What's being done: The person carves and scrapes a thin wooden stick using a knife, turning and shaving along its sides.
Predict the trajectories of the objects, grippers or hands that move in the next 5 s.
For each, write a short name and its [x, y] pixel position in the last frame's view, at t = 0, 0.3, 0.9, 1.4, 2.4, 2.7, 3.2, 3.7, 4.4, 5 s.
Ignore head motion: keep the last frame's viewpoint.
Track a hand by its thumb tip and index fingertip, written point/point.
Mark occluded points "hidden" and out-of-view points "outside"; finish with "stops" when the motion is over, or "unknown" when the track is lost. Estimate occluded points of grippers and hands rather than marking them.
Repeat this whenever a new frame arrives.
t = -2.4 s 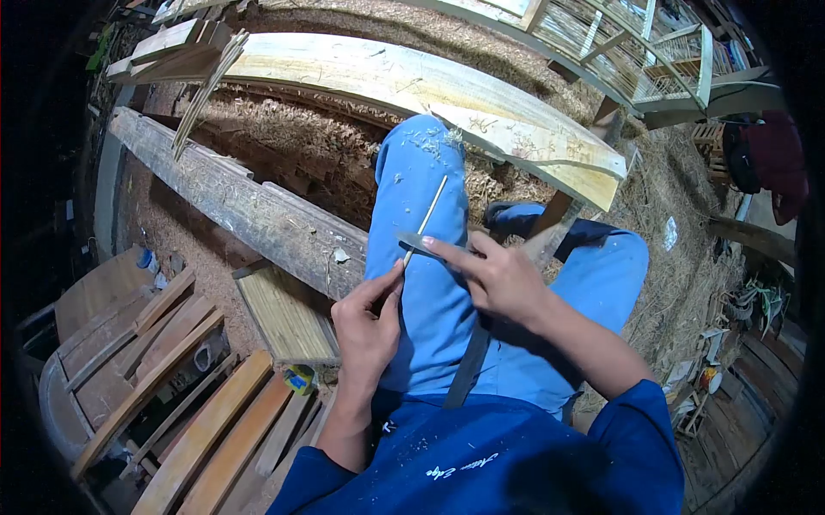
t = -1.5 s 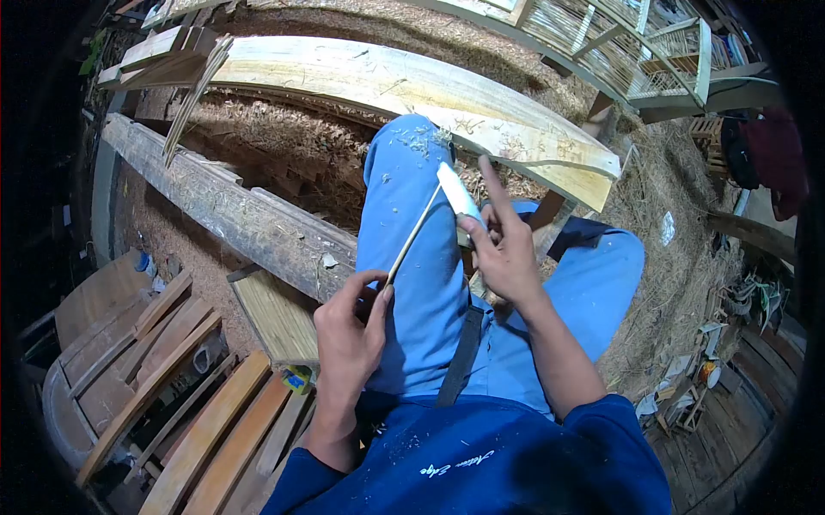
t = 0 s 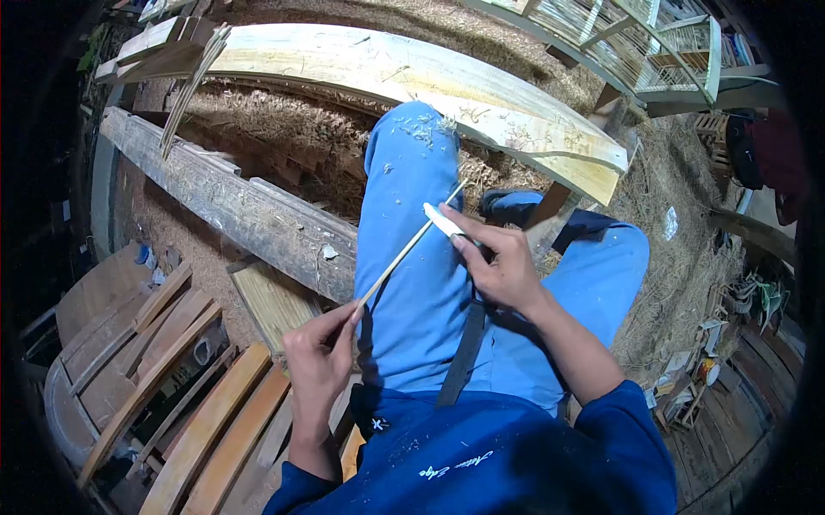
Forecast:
carving knife: [464, 238] [471, 235] [444, 259] [476, 230] [462, 237] [474, 223] [463, 234] [478, 228] [447, 250] [497, 198]
left hand: [353, 312]/[351, 302] [357, 311]/[355, 297] [359, 307]/[358, 295] [360, 307]/[359, 295] [365, 306]/[363, 294] [369, 305]/[366, 292] [372, 302]/[368, 289] [371, 302]/[369, 288] [378, 310]/[373, 293] [374, 315]/[369, 300]
right hand: [460, 239]/[446, 208] [461, 237]/[448, 204] [439, 262]/[422, 224] [466, 230]/[456, 197] [451, 242]/[438, 207] [461, 225]/[452, 191] [449, 238]/[438, 204] [479, 234]/[473, 197] [452, 264]/[437, 234] [490, 210]/[492, 175]

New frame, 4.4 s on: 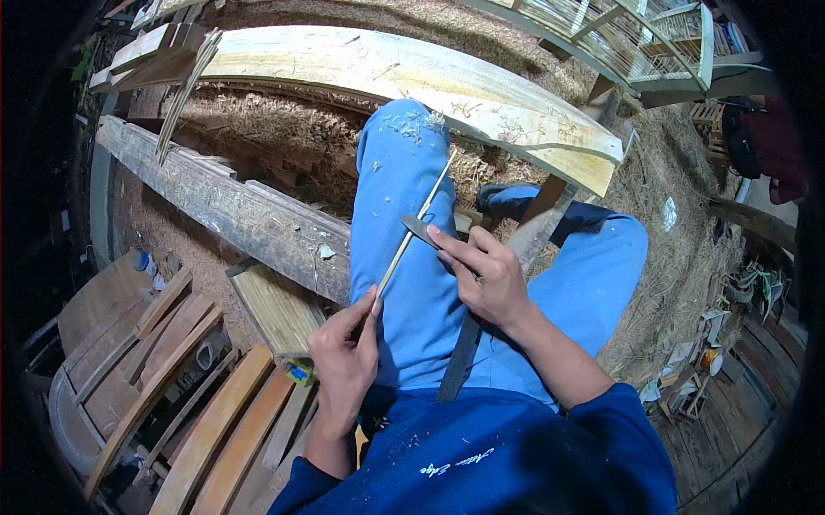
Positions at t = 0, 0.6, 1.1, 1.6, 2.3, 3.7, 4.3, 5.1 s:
thin wooden stick: [406, 239] [408, 234] [406, 232] [407, 227] [397, 234] [389, 252] [391, 229] [385, 249]
carving knife: [442, 246] [491, 192] [468, 251] [430, 257] [436, 221] [423, 204] [416, 204] [424, 199]
left hand: [374, 308]/[369, 291] [371, 312]/[366, 298] [372, 305]/[369, 298] [399, 269]/[391, 270] [400, 225]/[396, 214] [388, 267]/[386, 247] [390, 222]/[393, 204] [382, 263]/[384, 244]
right hand: [447, 259]/[431, 229] [483, 204]/[484, 168] [465, 261]/[450, 224] [427, 272]/[413, 233] [445, 237]/[426, 199] [414, 200]/[424, 201] [407, 206]/[419, 208] [416, 198]/[425, 202]

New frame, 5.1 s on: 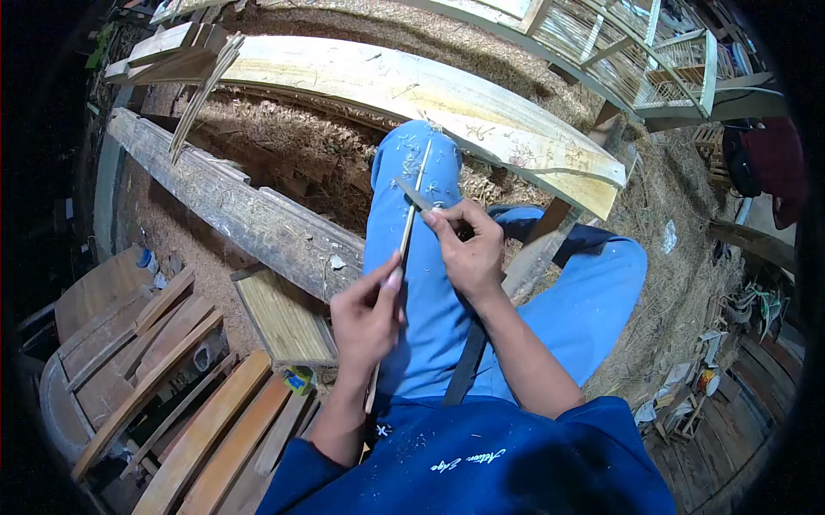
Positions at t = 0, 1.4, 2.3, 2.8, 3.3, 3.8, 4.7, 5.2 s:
thin wooden stick: [400, 263] [399, 239] [406, 240] [404, 256] [405, 243] [401, 278] [405, 282] [402, 291]
carving knife: [438, 216] [425, 230] [431, 231] [428, 229] [433, 233] [435, 224] [434, 228] [464, 222]
left hand: [396, 276]/[399, 257] [397, 240]/[402, 227] [406, 242]/[409, 229] [402, 270]/[404, 250] [406, 252]/[403, 232] [397, 290]/[399, 269] [400, 300]/[403, 279] [395, 305]/[400, 284]
right hand: [431, 215]/[439, 220] [415, 231]/[428, 234] [422, 233]/[435, 234] [420, 229]/[431, 231] [424, 236]/[436, 238] [431, 219]/[441, 224] [426, 230]/[436, 233] [457, 213]/[456, 231]

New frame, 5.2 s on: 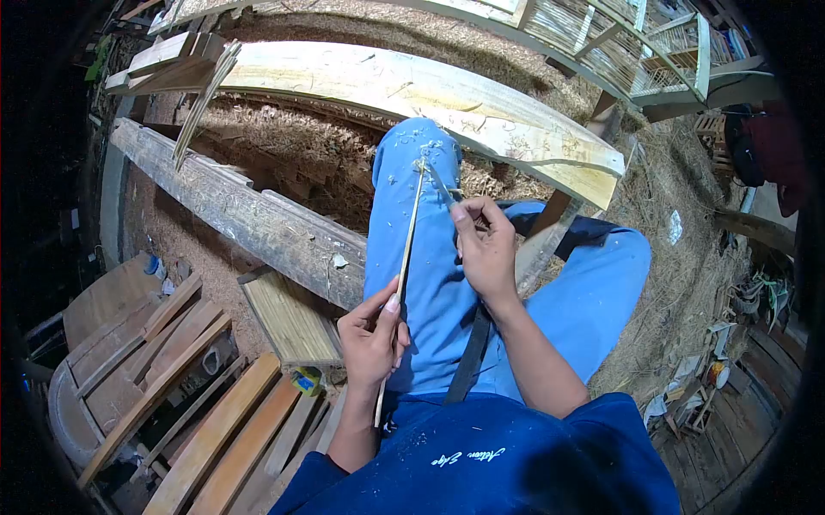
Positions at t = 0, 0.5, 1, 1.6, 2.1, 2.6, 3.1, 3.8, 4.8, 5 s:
thin wooden stick: [401, 286] [402, 267] [403, 281] [412, 249] [411, 273] [404, 301] [413, 257] [402, 251] [401, 255] [393, 294]
carving knife: [460, 215] [429, 253] [433, 236] [431, 236] [436, 222] [445, 211] [441, 222] [499, 198] [424, 228] [433, 214]
left hand: [395, 299]/[400, 279] [401, 278]/[403, 258] [401, 299]/[402, 278] [407, 257]/[413, 242] [408, 286]/[411, 265] [397, 317]/[402, 297] [409, 265]/[413, 247] [403, 261]/[402, 239] [396, 261]/[400, 242] [386, 314]/[391, 295]
right hand: [453, 207]/[453, 225] [415, 260]/[432, 256] [422, 237]/[437, 241] [420, 239]/[437, 242] [423, 226]/[439, 232] [433, 211]/[449, 215] [429, 219]/[448, 223] [496, 193]/[491, 173] [415, 229]/[429, 231] [425, 218]/[437, 221]

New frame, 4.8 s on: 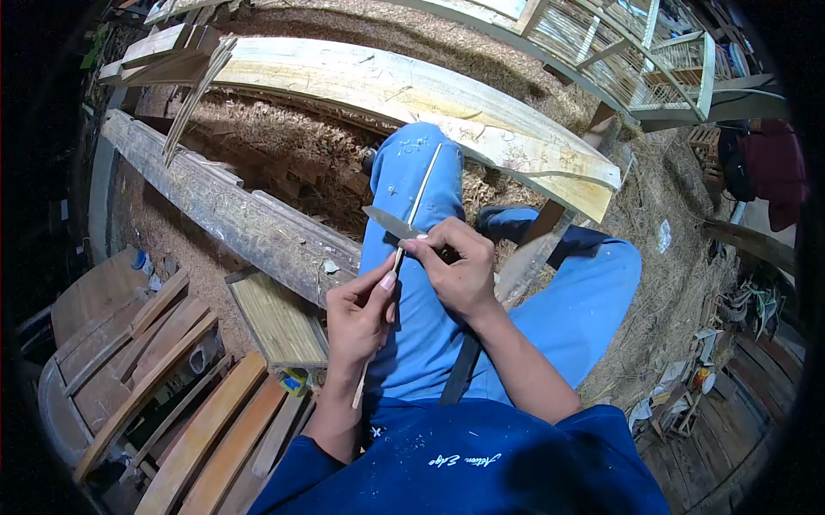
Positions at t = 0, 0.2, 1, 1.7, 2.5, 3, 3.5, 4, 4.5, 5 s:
thin wooden stick: [396, 267] [387, 305] [382, 307] [390, 265] [398, 257] [392, 279] [397, 269] [400, 252] [385, 304] [390, 294]
carving knife: [420, 239] [429, 225] [427, 228] [424, 240] [431, 235] [427, 231] [429, 240] [431, 233] [432, 221] [433, 233]
left hand: [391, 273]/[395, 253] [379, 325]/[385, 306] [375, 327]/[380, 307] [385, 274]/[389, 252] [393, 264]/[397, 244] [388, 292]/[389, 272] [392, 284]/[393, 262] [400, 255]/[402, 233] [380, 328]/[384, 308] [387, 309]/[390, 288]
right hand: [412, 241]/[425, 243] [422, 229]/[434, 233] [419, 230]/[434, 237] [412, 244]/[429, 249] [421, 235]/[437, 243] [420, 231]/[434, 240] [419, 239]/[436, 246] [422, 234]/[436, 241] [426, 220]/[442, 232] [429, 232]/[445, 239]

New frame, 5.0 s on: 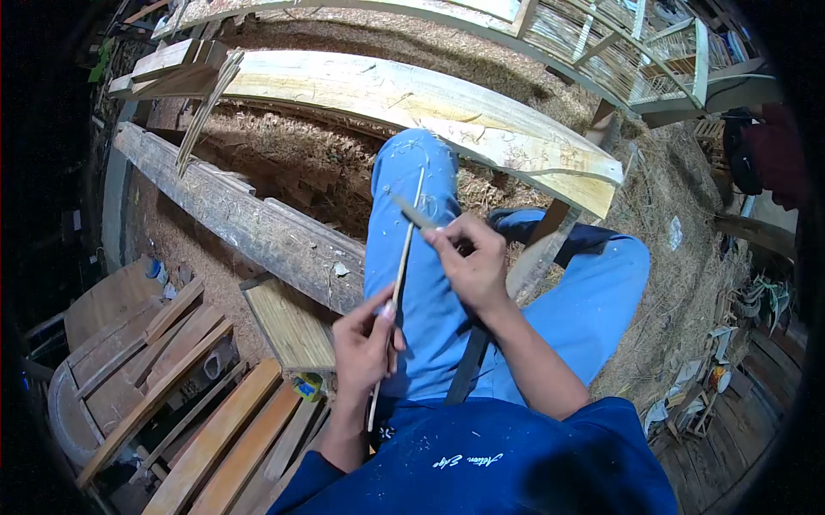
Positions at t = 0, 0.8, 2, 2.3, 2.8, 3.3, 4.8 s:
thin wooden stick: [396, 292] [390, 329] [399, 250] [406, 250] [403, 267] [412, 276] [404, 263]
carving knife: [436, 232] [433, 228] [430, 237] [432, 235] [437, 224] [449, 202] [435, 259]
left hand: [393, 306]/[396, 287] [394, 345]/[389, 320] [400, 250]/[405, 235] [402, 255]/[406, 235] [404, 278]/[397, 252] [404, 288]/[410, 268] [401, 267]/[404, 246]
right hand: [432, 231]/[448, 238] [427, 229]/[445, 240] [420, 240]/[439, 243] [424, 235]/[440, 240] [432, 226]/[448, 230] [440, 205]/[459, 214] [437, 289]/[423, 249]

